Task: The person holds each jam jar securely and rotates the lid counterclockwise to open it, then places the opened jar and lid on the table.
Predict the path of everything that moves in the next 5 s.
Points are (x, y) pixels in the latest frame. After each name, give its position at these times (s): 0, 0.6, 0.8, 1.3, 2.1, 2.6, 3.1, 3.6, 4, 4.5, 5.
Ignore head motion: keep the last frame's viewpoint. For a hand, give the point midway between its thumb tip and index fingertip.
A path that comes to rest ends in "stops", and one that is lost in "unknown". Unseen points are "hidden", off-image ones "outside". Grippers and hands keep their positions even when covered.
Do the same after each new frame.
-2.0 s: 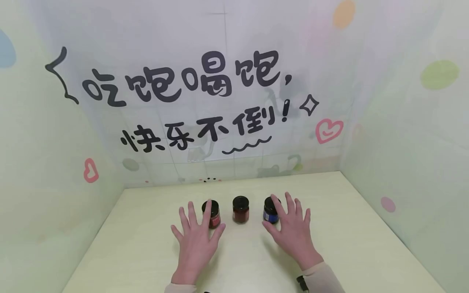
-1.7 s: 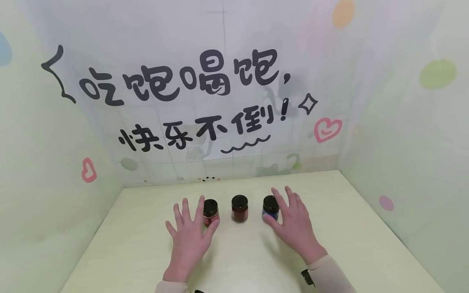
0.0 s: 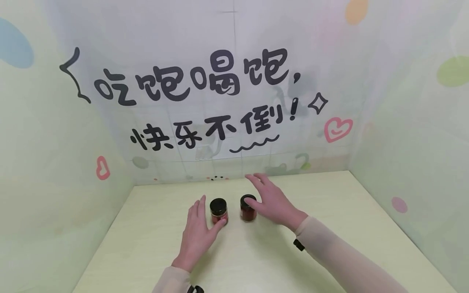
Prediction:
glass jam jar with red label: (219, 214) (219, 214) (219, 214) (221, 215) (220, 215) (219, 215) (217, 214) (219, 216) (223, 215) (227, 218) (231, 223)
black jar lid with white underside: (218, 205) (218, 205) (218, 205) (218, 205) (220, 206) (219, 205) (219, 203) (222, 206) (228, 205) (232, 208) (238, 212)
left hand: (208, 207) (207, 209) (208, 210) (213, 210) (217, 213) (218, 213) (216, 211) (218, 212) (221, 213) (224, 216) (229, 223)
right hand: (240, 187) (231, 189) (227, 191) (223, 195) (218, 201) (217, 202) (216, 199) (220, 202) (224, 201) (227, 205) (231, 209)

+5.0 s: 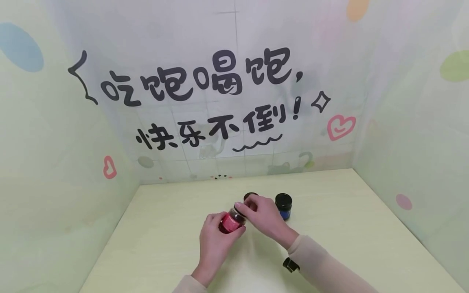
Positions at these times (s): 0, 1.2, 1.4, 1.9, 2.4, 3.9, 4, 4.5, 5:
glass jam jar with red label: (232, 221) (239, 227) stops
black jar lid with white underside: (240, 211) (247, 217) (247, 218) (248, 218) (249, 218) (249, 216) (249, 216) (250, 217) (248, 213)
left hand: (231, 221) (241, 228) (242, 228) (242, 229) (244, 228) (244, 228) (244, 228) (244, 228) (240, 227)
right hand: (233, 207) (239, 212) (240, 213) (240, 213) (241, 213) (241, 213) (242, 213) (241, 214) (241, 209)

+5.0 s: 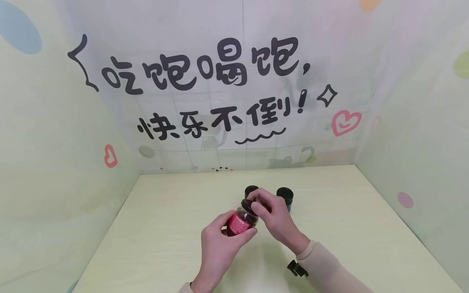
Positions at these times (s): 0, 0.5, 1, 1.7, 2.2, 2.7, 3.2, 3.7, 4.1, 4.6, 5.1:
glass jam jar with red label: (240, 223) (244, 226) (243, 227) (242, 230) (243, 230) (243, 232) (242, 232) (243, 234) stops
black jar lid with white underside: (250, 208) (253, 211) (254, 213) (254, 215) (254, 217) (254, 218) (253, 218) (255, 220) stops
left hand: (242, 221) (243, 226) (243, 227) (243, 229) (243, 230) (243, 232) (243, 232) (243, 234) stops
right hand: (243, 203) (241, 207) (241, 209) (240, 212) (240, 213) (241, 214) (241, 214) (246, 215) (245, 218) stops

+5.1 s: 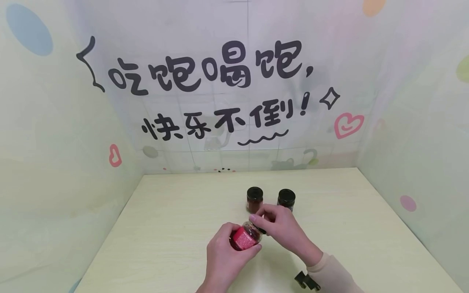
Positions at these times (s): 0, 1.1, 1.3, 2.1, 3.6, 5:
glass jam jar with red label: (246, 236) (248, 237) (248, 236) (245, 231) (243, 225) (240, 230)
black jar lid with white underside: (259, 224) (260, 224) (261, 223) (258, 219) (254, 215) (250, 220)
left hand: (245, 237) (247, 238) (247, 238) (244, 231) (243, 225) (239, 232)
right hand: (246, 220) (248, 220) (248, 220) (248, 210) (242, 210) (240, 219)

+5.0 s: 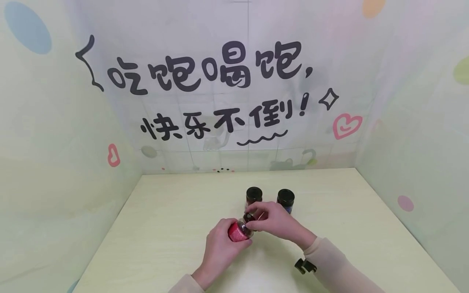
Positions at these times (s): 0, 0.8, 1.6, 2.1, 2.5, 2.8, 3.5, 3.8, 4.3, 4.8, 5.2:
glass jam jar with red label: (240, 230) (237, 227) (221, 221) (208, 217) (196, 214) (192, 213) (184, 213) (180, 213) (177, 214) stops
black jar lid with white underside: (250, 220) (253, 216) (269, 210) (281, 207) (289, 205) (293, 204) (306, 207) (311, 210) (319, 215) (323, 219) (325, 221)
left hand: (239, 232) (234, 228) (218, 221) (205, 217) (194, 214) (189, 213) (181, 213) (178, 213) (174, 214) stops
right hand: (239, 219) (243, 216) (259, 211) (274, 206) (282, 204) (289, 205) (303, 210) (308, 213) (316, 220) stops

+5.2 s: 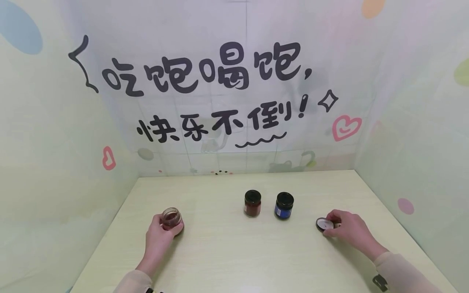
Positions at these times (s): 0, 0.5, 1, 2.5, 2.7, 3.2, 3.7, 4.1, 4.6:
left hand: (168, 221) (169, 222) (169, 221) (169, 195) (171, 194) (179, 191) (191, 191) (200, 191) (211, 193)
right hand: (318, 227) (319, 228) (318, 228) (319, 207) (316, 201) (303, 191) (285, 184) (267, 186) (256, 191)

